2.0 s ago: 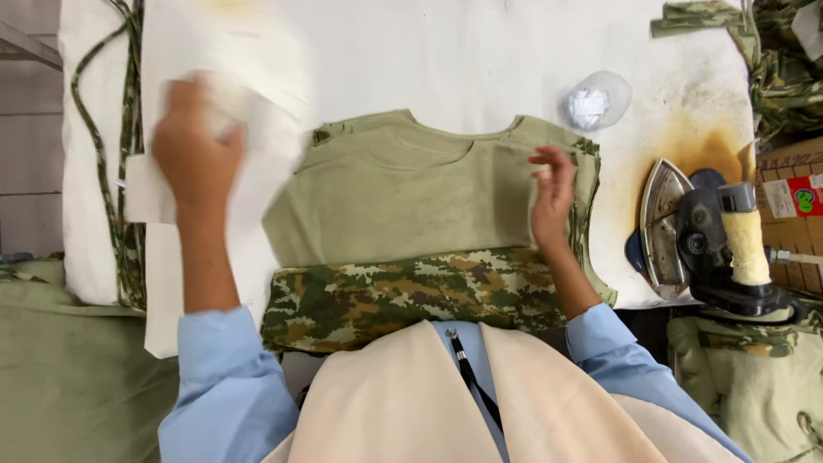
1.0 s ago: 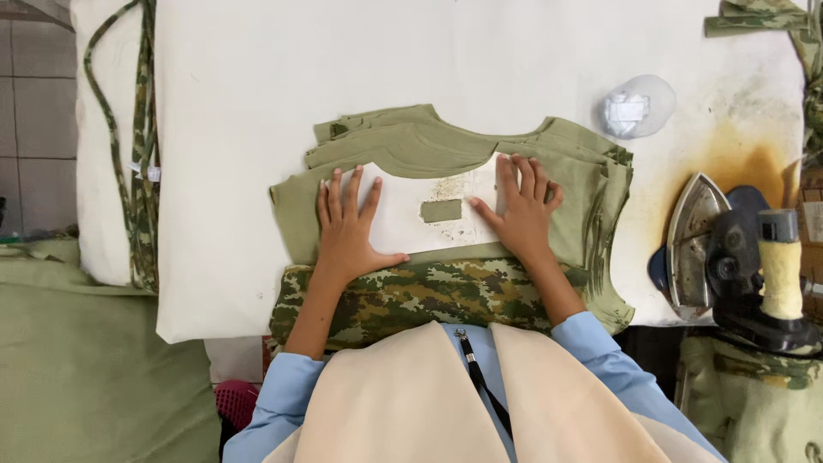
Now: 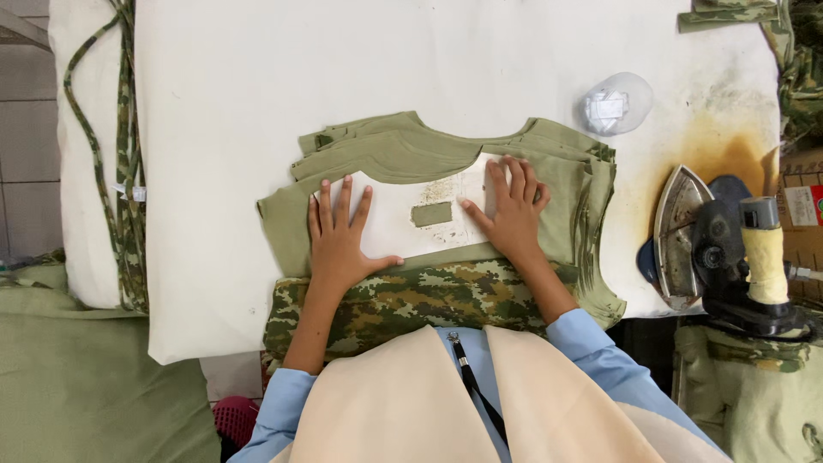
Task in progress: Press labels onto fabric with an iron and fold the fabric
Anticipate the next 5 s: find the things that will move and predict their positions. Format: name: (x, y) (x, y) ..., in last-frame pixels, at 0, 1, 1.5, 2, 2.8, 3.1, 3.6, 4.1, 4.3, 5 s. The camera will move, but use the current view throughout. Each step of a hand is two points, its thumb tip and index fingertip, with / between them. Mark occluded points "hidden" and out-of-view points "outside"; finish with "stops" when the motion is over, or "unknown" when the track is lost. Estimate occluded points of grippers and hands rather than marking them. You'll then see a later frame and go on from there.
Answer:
white card template with a window: (426, 211) (429, 208) (427, 208) (425, 208) (424, 209) (426, 210) (426, 210) (425, 209) (426, 211) (401, 212)
steam iron: (727, 252) (727, 252) (727, 252) (727, 252) (727, 252) (727, 252) (727, 252) (727, 256) (716, 255) (477, 214)
small white printed label: hidden hidden (611, 126) (445, 219) (431, 214) stops
left hand: (404, 265)/(370, 188) (405, 247)/(380, 189) (405, 247)/(380, 187) (404, 246)/(378, 187) (404, 248)/(378, 189) (404, 248)/(378, 188) (404, 250)/(378, 191) (403, 246)/(378, 189) (405, 249)/(379, 191) (369, 226)/(345, 186)
right hand: (462, 204)/(491, 166) (601, 114)/(610, 98) (583, 109)/(583, 116) (443, 211)/(436, 207) (439, 235)/(431, 218) (438, 237)/(430, 217) (597, 205)/(608, 186) (734, 210)/(758, 218) (717, 224)/(746, 211) (451, 243)/(452, 200)

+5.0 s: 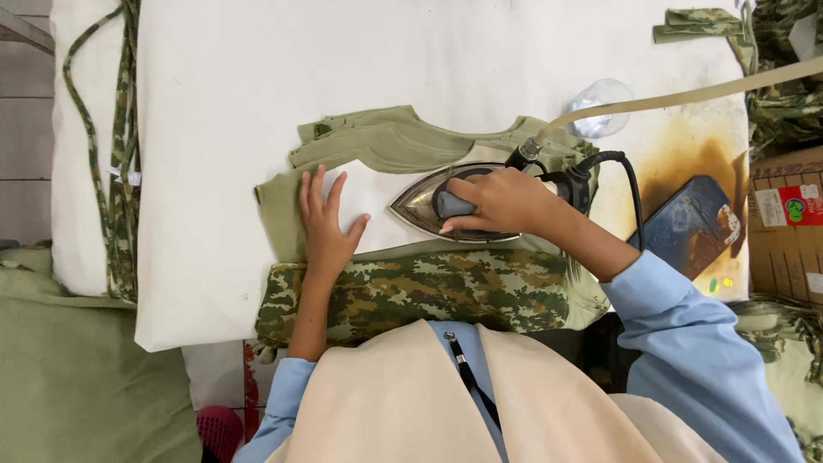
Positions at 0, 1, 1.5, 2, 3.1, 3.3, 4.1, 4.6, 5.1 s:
white card template with a window: (399, 203) (421, 204) (269, 57) (279, 86) (279, 86) (279, 86) (336, 100) (419, 203) (421, 202)
steam iron: (473, 202) (695, 243) (707, 243) stops
green and camouflage shirt panel: (415, 289) (415, 289) (415, 289) (413, 287) (421, 198) (420, 195) (421, 206) stops
left hand: (367, 215)/(345, 175) (336, 199)/(338, 195) (149, 102)/(143, 94) (482, 315)/(466, 299) (389, 200)/(389, 175) (350, 161)/(327, 127) (289, 93)/(309, 45) (407, 222)/(395, 177) (396, 256)/(364, 175)
right hand: (449, 227)/(450, 188) (703, 204)/(718, 212) (566, 237)/(570, 233) (497, 293)/(504, 294) (467, 198)/(477, 162) (484, 164)/(496, 132) (566, 170)/(576, 140) (469, 194)/(483, 153) (470, 192)/(486, 157)

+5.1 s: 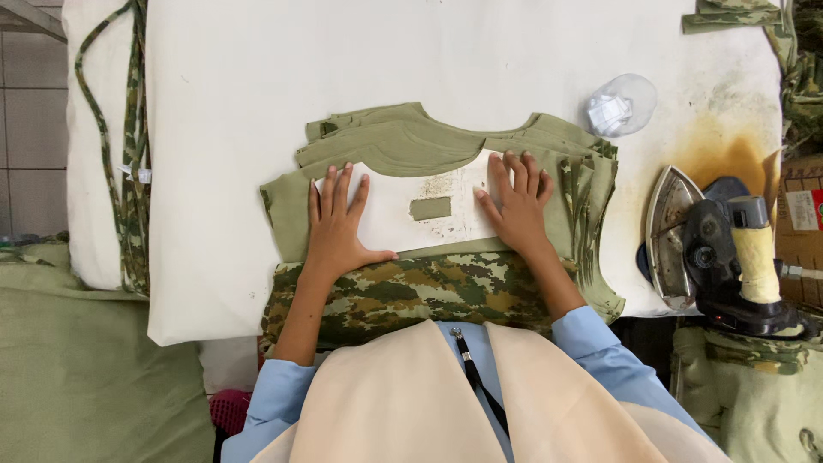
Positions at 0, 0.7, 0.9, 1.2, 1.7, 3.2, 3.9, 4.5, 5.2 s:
left hand: (398, 259)/(367, 177) (399, 257)/(371, 178) (399, 251)/(382, 182) (400, 244)/(384, 182) stops
right hand: (475, 195)/(493, 158) (464, 203)/(493, 159) (466, 201)/(492, 166) (599, 113)/(596, 109) (611, 120)/(619, 105) (433, 231)/(429, 207) stops

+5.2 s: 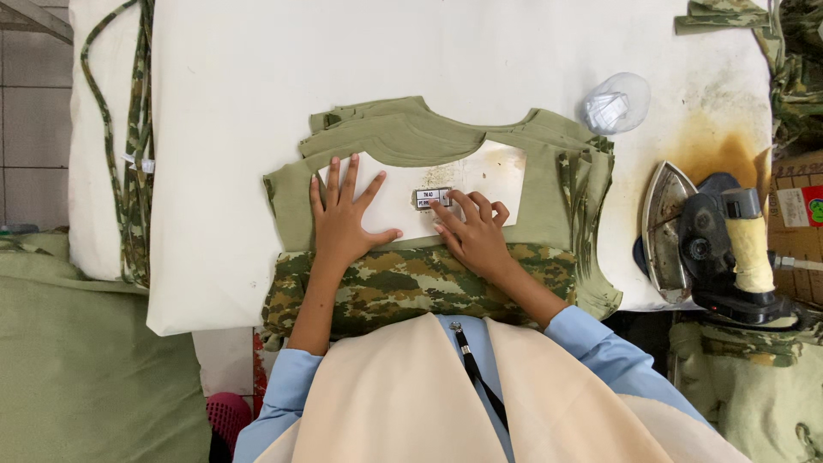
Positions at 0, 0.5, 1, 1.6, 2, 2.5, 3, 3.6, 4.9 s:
white card template with a window: (426, 194) (425, 194) (426, 195) (428, 195) (427, 195) (405, 197) (398, 200) (427, 199) (254, 114)
steam iron: (718, 244) (718, 244) (718, 244) (718, 244) (714, 242) (482, 197) (468, 198) (724, 238) (727, 244)
left hand: (403, 234)/(384, 175) (402, 234)/(384, 175) (403, 235)/(385, 175) (403, 232)/(386, 173) (402, 232)/(384, 172) (399, 231)/(382, 175) (332, 195)/(313, 174) (336, 173)/(331, 166) (467, 323)/(473, 288)
right hand: (438, 226)/(430, 203) (434, 229)/(425, 207) (438, 228)/(430, 205) (754, 191)/outside (714, 202)/(739, 215) (452, 211)/(466, 170) (449, 210)/(460, 172) (715, 201)/(756, 207) (498, 317)/(514, 305)

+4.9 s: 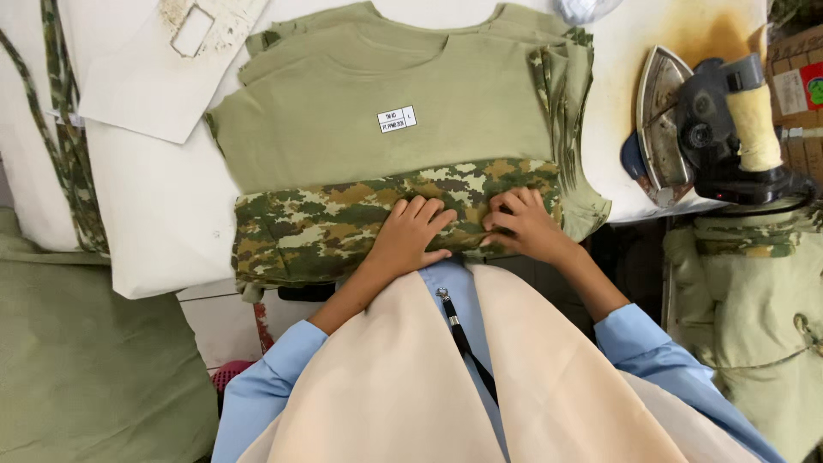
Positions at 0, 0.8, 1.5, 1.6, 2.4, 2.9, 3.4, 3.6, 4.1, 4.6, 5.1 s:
white card template with a window: (177, 45) (177, 45) (177, 45) (177, 45) (219, 2) (381, 121) (382, 121) stops
green and camouflage shirt panel: (396, 216) (412, 178) (389, 117) (382, 112) (390, 118) stops
left hand: (449, 251)/(452, 214) (246, 195)/(259, 185) (336, 107)/(304, 64) (274, 90)/(238, 60) (190, 21)/outside (384, 136)/(368, 90) (371, 169)/(315, 94) (373, 168)/(315, 95) (381, 167)/(327, 92) stops
right hand: (480, 241)/(495, 226) (571, 160)/(564, 146) (437, 81)/(456, 36) (472, 52)/(496, 6) (547, 42)/(550, 23) (429, 110)/(446, 58) (427, 114)/(454, 64) (430, 110)/(455, 63) (437, 101)/(459, 59) (428, 104)/(449, 54) (427, 107)/(446, 56)

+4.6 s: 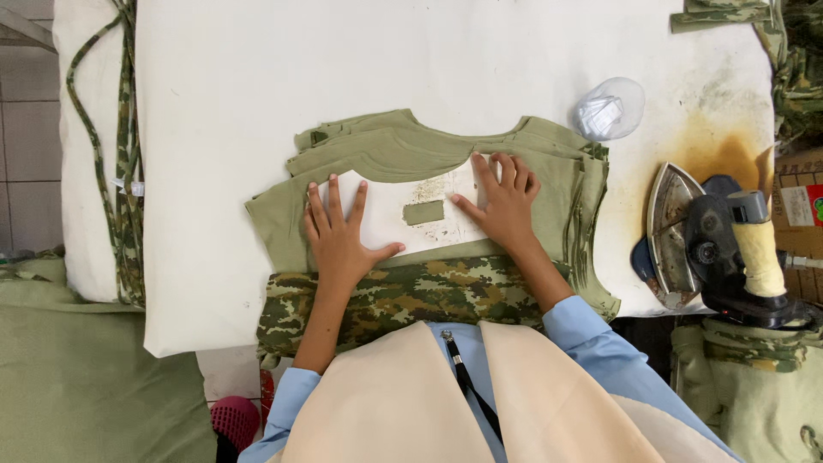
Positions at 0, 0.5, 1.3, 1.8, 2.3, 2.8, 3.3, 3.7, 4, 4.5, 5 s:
small white printed label: hidden hidden hidden hidden hidden hidden hidden hidden hidden (628, 74) (421, 201)
right hand: (453, 199)/(475, 157) (452, 202)/(473, 159) (453, 201)/(478, 163) (452, 200)/(476, 163) (611, 124)/(602, 99) (633, 99)/(634, 67) (636, 94)/(632, 91) (614, 112)/(620, 104) (613, 111)/(625, 103) (639, 74)/(632, 64) (430, 218)/(423, 215)

